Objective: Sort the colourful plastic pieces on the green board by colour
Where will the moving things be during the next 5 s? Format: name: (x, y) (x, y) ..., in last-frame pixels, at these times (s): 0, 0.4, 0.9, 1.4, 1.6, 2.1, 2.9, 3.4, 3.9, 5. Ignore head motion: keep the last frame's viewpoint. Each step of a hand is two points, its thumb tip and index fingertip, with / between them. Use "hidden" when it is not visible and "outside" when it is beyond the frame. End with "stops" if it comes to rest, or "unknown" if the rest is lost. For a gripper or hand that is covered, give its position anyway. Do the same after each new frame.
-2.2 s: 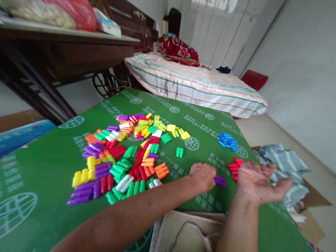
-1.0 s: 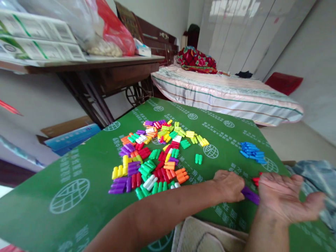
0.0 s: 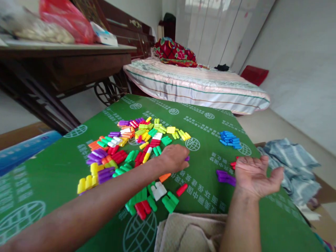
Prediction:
purple plastic piece: (187, 159) (208, 164) (230, 169) (227, 170) (227, 170) (227, 170) (227, 170) (227, 170) (227, 170) hidden
purple plastic piece: (106, 174) (106, 174) (106, 174) (106, 174) (106, 174) (108, 175) (206, 159) (219, 162) stops
left hand: (187, 165)/(184, 161) (231, 168)/(224, 161) (230, 172)/(227, 168) (218, 171)/(215, 167) (176, 170)/(176, 168) (103, 178)/(104, 174) (204, 155)/(202, 157) (217, 157)/(215, 159) (215, 160)/(213, 161) (85, 214)/(100, 191)
right hand: (286, 172)/(266, 161) (286, 170)/(266, 161) (285, 170)/(266, 161) (278, 169)/(264, 163) (274, 168)/(261, 163) (273, 168)/(258, 160) (277, 166)/(260, 159) (275, 165)/(259, 159) (273, 165)/(258, 158) (270, 165)/(260, 160)

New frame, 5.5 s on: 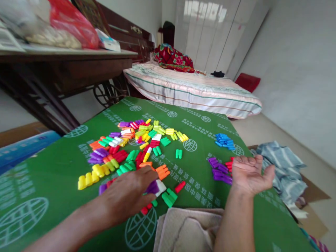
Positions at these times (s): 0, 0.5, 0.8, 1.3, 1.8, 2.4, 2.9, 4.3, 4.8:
purple plastic piece: (102, 189) (102, 189) (102, 189) (102, 189) (102, 189) (137, 183) (165, 178) (209, 177) (209, 177)
right hand: (276, 168)/(260, 160) (279, 169)/(262, 160) (275, 166)/(259, 159) (269, 165)/(255, 158) (265, 166)/(252, 160) (268, 166)/(254, 159) (280, 170)/(264, 162) unknown

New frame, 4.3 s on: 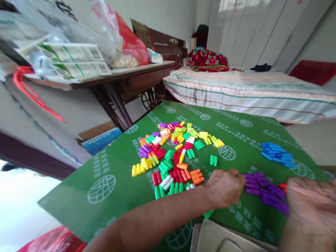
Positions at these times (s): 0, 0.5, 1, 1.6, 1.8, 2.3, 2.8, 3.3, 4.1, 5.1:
purple plastic piece: (145, 149) (145, 149) (146, 145) (261, 204) (263, 203) (262, 200) (261, 200) (259, 202) (259, 202) hidden
purple plastic piece: (142, 154) (142, 154) (142, 154) (142, 154) (142, 154) (142, 154) (142, 154) (142, 154) (153, 148) (291, 211)
left hand: (238, 190)/(236, 189) (139, 154)/(148, 148) (149, 149)/(148, 145) (258, 212)/(253, 198) (262, 212)/(255, 195) (258, 207)/(252, 196) (258, 209)/(250, 196) (190, 172)/(185, 171) (156, 152)/(157, 151) (280, 206)/(278, 205)

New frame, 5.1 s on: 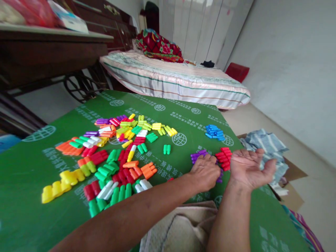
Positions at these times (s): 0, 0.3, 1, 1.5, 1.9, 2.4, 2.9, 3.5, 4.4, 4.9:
white plastic piece: (143, 186) (143, 186) (143, 186) (143, 186) (143, 186) (144, 189) (134, 182) (135, 177) (145, 177) (148, 173)
left hand: (214, 177)/(213, 176) (219, 183)/(217, 180) (146, 195)/(144, 195) (109, 249)/(112, 207) (109, 233)/(110, 202) (111, 225)/(109, 199) (113, 222)/(106, 196) (113, 221)/(104, 196) (125, 218)/(128, 196) (129, 205)/(134, 185)

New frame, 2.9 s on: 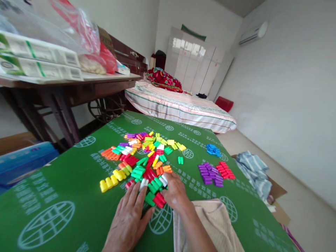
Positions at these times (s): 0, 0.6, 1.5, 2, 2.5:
white plastic piece: (164, 180) (163, 177) (170, 178) stops
left hand: (152, 207)/(148, 187) (152, 205)/(147, 187) (159, 205)/(160, 190) (162, 195)/(163, 183) (162, 194)/(161, 183)
right hand: (165, 193)/(162, 179) (164, 188)/(161, 173) (170, 183)/(170, 175) (171, 181)/(172, 174) (167, 182)/(171, 175)

